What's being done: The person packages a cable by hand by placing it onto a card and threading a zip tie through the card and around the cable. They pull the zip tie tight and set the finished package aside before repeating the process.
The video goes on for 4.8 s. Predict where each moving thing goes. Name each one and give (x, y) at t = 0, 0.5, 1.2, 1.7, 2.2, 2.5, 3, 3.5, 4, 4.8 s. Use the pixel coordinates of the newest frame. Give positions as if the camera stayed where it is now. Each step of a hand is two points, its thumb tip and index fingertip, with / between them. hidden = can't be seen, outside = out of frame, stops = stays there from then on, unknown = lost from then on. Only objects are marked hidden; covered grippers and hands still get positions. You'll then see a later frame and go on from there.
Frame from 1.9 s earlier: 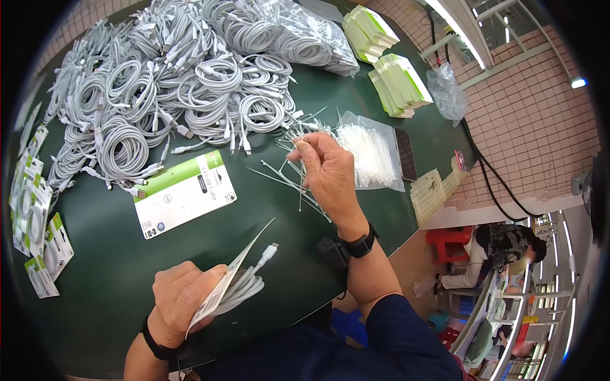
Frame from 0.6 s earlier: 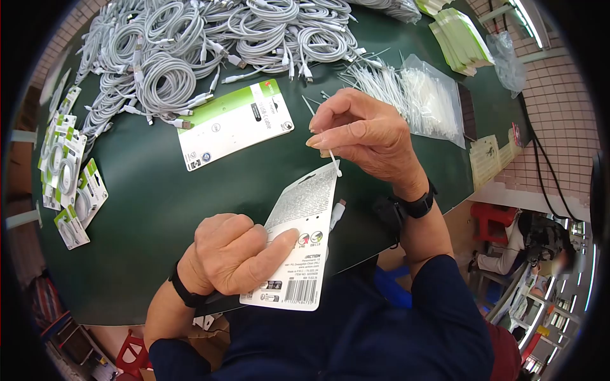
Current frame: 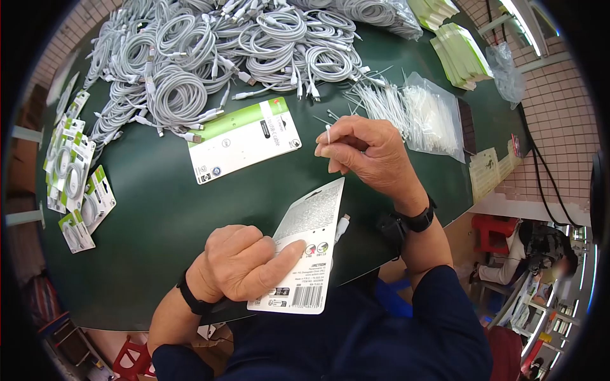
green and white packaging card: (303, 250) (301, 248) (320, 272) (319, 277) (315, 275) (314, 275) (317, 277) (310, 273) (252, 114) (260, 110)
coiled white USB cable: (342, 227) (341, 225) hidden hidden hidden hidden hidden hidden (236, 116) (255, 114)
white zip tie: (329, 139) (322, 127) (346, 168) (319, 219) (315, 222) (314, 221) (309, 246) (291, 215) (256, 174) (265, 181)
left hand: (285, 259)/(301, 240) (284, 256)/(299, 238) (291, 282)/(316, 272) (291, 282)/(317, 275) (297, 268)/(316, 260) (296, 271)/(317, 262) (300, 275)/(318, 268) (297, 267)/(308, 249) (226, 115)/(225, 104) (245, 118)/(241, 111)
right hand: (326, 149)/(322, 144) (324, 135)/(324, 142) (339, 179)/(328, 168) (307, 234)/(298, 221) (298, 232)/(289, 220) (297, 231)/(290, 221) (305, 252)/(299, 246) (291, 225)/(272, 191) (297, 165)/(287, 161) (279, 204)/(267, 195)

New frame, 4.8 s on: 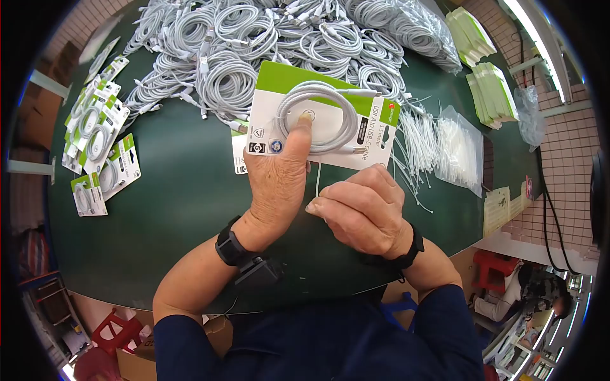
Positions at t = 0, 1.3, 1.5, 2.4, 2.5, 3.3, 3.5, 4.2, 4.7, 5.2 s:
green and white packaging card: (322, 116) (334, 128) (332, 123) (331, 120) (329, 120) (333, 127) stops
coiled white USB cable: (317, 118) (336, 128) (337, 125) (337, 123) (334, 123) (335, 129) (338, 133) (342, 134) stops
white zip tie: (317, 183) (327, 195) (331, 202) (331, 214) (331, 213) (359, 125) (353, 133) (343, 184) (343, 184) (342, 178)
left hand: (309, 120)/(303, 112) (327, 129)/(317, 111) (324, 127)/(309, 105) (330, 126)/(318, 103) (324, 123)/(309, 101) (331, 131)/(328, 120) (334, 135)/(331, 127) (337, 136)/(331, 124) (336, 136)/(331, 125) (341, 148)/(337, 137)
right hand: (324, 208)/(320, 197) (336, 180)/(338, 173) (335, 184)/(340, 178) (323, 194)/(333, 189) (323, 194)/(332, 187) (353, 151)/(357, 135) (351, 158)/(350, 140) (358, 188)/(351, 176) (352, 180)/(351, 172) (348, 171)/(350, 162)

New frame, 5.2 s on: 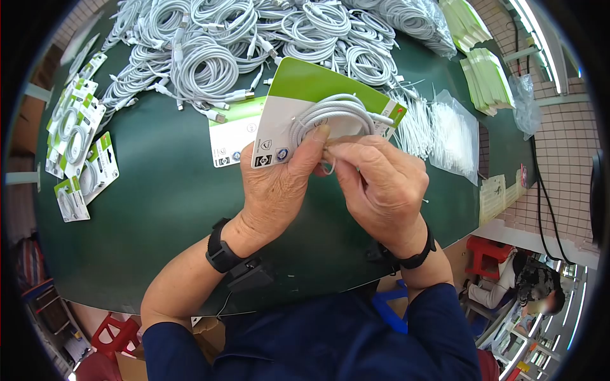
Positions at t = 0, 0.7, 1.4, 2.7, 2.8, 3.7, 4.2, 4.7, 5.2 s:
green and white packaging card: (322, 114) (321, 114) (351, 140) (362, 162) (365, 169) (345, 234) (323, 221) (295, 137) (308, 168)
coiled white USB cable: (332, 121) (320, 114) (361, 163) (367, 181) (372, 192) (360, 258) (321, 205) (281, 152) (290, 176)
white zip tie: (329, 169) (318, 151) (334, 198) (347, 195) (347, 193) (346, 181) (337, 174) hidden hidden
left hand: (327, 135)/(323, 123) (311, 110)/(310, 102) (349, 163)/(348, 145) (363, 181)/(357, 154) (365, 209)/(363, 182) (331, 235)/(347, 216) (326, 210)/(311, 192) (284, 162)/(274, 122) (276, 178)/(293, 120)
right hand: (336, 161)/(337, 151) (378, 137)/(387, 126) (390, 178)/(365, 151) (354, 189)/(363, 134) (344, 171)/(349, 139) (335, 201)/(341, 199) (334, 192)/(341, 189) (359, 143)/(353, 125) (347, 159)/(345, 145)

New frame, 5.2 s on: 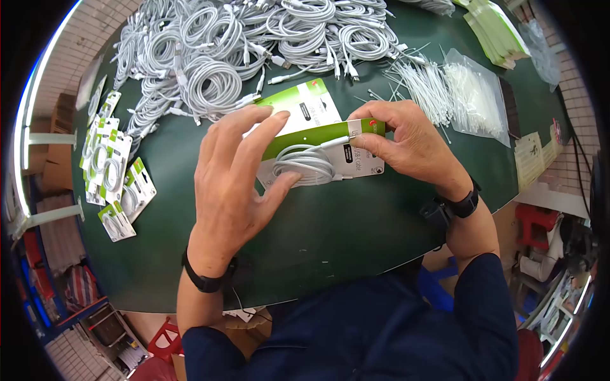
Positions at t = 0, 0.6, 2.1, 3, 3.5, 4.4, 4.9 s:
green and white packaging card: (319, 155) (320, 162) (322, 156) (316, 156) (332, 146) (347, 162) (353, 158)
coiled white USB cable: (303, 166) (313, 174) (316, 169) (323, 163) (315, 169) (330, 179) (335, 174)
left hand: (287, 171)/(282, 115) (290, 167)/(296, 154) (297, 165)/(301, 153) (298, 167)/(303, 153) (290, 167)/(295, 154) (304, 185)/(313, 169) (310, 174)/(322, 161)
right hand: (355, 140)/(351, 126) (343, 152)/(336, 132) (341, 148)/(352, 141) (336, 156)/(330, 141) (351, 139)/(356, 103) (395, 107)/(402, 105) (396, 102)/(400, 100)

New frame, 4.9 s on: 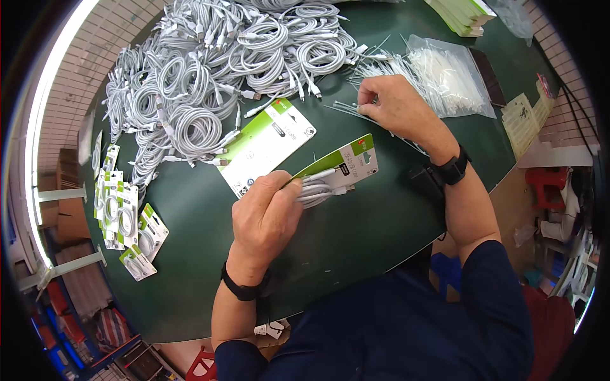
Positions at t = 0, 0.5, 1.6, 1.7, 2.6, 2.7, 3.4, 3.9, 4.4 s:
green and white packaging card: (326, 173) (330, 176) (330, 181) (327, 181) (335, 179) stops
coiled white USB cable: (313, 191) (316, 193) (319, 196) (315, 196) (321, 196) stops
white zip tie: (315, 158) (313, 161) (308, 169) (303, 169) hidden hidden hidden hidden hidden
white zip tie: (367, 107) (371, 102) (310, 109) (304, 108) (305, 138) (304, 138) (301, 143) (308, 158) (321, 193)
left hand: (292, 195)/(296, 183) (295, 198)/(298, 186) (297, 201)/(298, 192) (295, 201)/(295, 193) (303, 201)/(302, 191) stops
right hand: (363, 106)/(368, 103) (370, 82)/(364, 77) (321, 120)/(317, 125) (317, 117)/(318, 126) (299, 149)/(305, 150) (299, 151)/(305, 151) (300, 161)/(306, 161) (307, 180)/(311, 176) (303, 174)/(305, 183)

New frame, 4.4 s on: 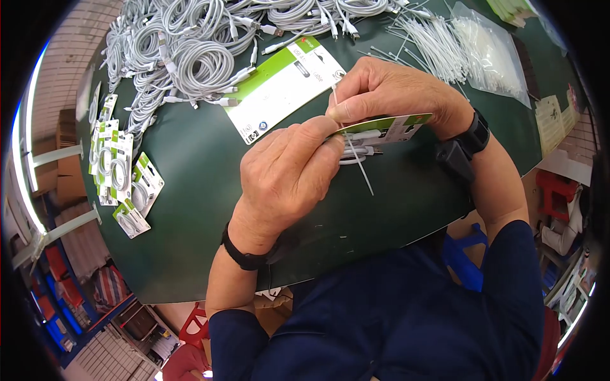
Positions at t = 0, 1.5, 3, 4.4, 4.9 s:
green and white packaging card: (374, 131) (328, 158) (340, 165) (354, 170) (353, 169)
coiled white USB cable: (354, 152) (328, 156) (338, 163) (345, 166) (345, 165)
white zip tie: (352, 145) (311, 112) (325, 109) (323, 100) (327, 106)
left hand: (333, 153)/(334, 140) (306, 143)/(307, 128) (318, 153)/(321, 135) (326, 150)/(334, 128) (325, 147)/(329, 123)
right hand: (334, 118)/(332, 130) (324, 130)/(320, 108) (325, 109)/(331, 102) (320, 105)/(321, 99) (321, 103)/(320, 98)

